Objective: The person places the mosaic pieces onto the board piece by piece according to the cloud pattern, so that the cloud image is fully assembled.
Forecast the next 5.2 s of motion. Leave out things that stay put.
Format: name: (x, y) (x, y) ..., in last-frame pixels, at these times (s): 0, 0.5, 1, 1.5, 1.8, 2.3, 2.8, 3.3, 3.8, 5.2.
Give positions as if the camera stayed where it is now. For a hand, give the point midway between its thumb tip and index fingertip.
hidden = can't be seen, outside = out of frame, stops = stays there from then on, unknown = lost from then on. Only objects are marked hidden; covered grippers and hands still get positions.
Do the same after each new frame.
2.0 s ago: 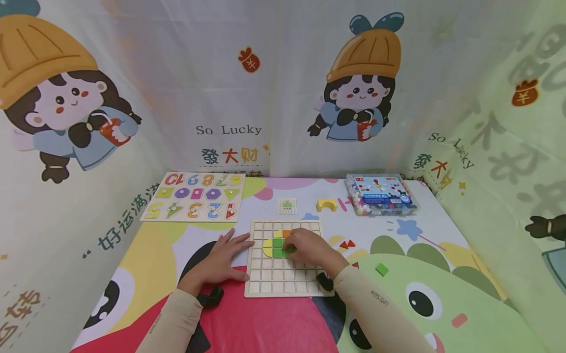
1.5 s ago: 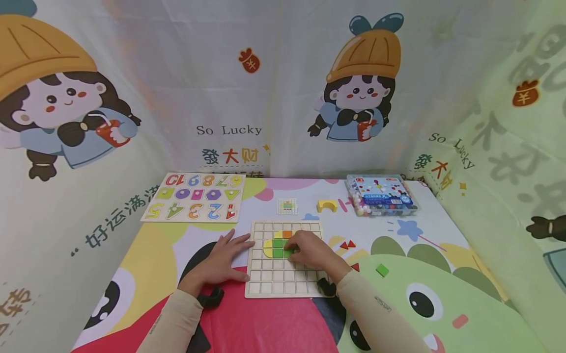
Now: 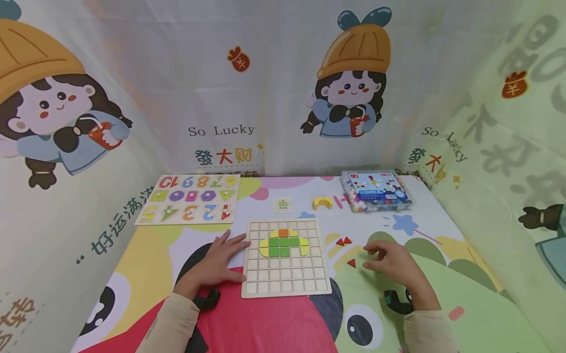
green square tile: hidden (378, 265) (375, 261) (341, 247) (316, 245) (298, 252) stops
right hand: (365, 261) (380, 268) (376, 265) (343, 250) (317, 247) (298, 256) (294, 256) (292, 256) (292, 256) (348, 255)

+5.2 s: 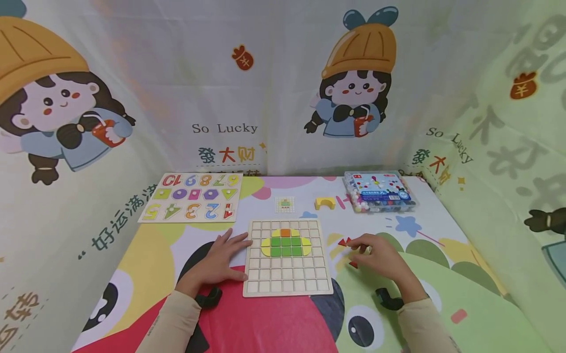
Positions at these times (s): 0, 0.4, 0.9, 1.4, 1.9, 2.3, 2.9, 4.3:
red triangle tile: (354, 264) (354, 264) (354, 262) (347, 259) (311, 254) (286, 258) (275, 264) (277, 264)
right hand: (350, 255) (355, 265) (354, 267) (347, 266) (311, 261) (284, 267) (272, 273) (292, 267)

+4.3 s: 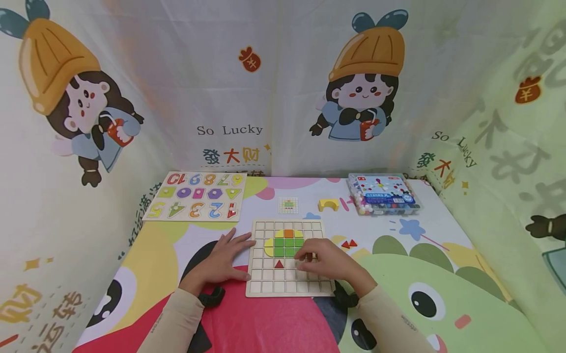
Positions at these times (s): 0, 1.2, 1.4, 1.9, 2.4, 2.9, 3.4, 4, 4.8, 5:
red triangle tile: (346, 244) (346, 244) (346, 244) (347, 245) (348, 245) (328, 251) (301, 256) (289, 263) stops
right hand: (295, 268) (345, 247) (345, 250) (347, 250) (346, 252) (326, 258) (298, 266) (287, 270) (289, 270) (298, 264)

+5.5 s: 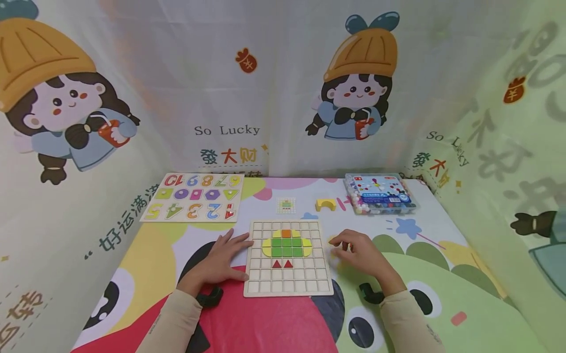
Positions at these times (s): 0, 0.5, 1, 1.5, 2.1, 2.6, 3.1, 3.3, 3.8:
red triangle tile: (353, 243) (352, 243) (352, 243) (352, 244) (347, 241) (312, 250) (298, 261) stops
right hand: (331, 251) (345, 244) (350, 247) (351, 249) (346, 248) (311, 258) (296, 269) stops

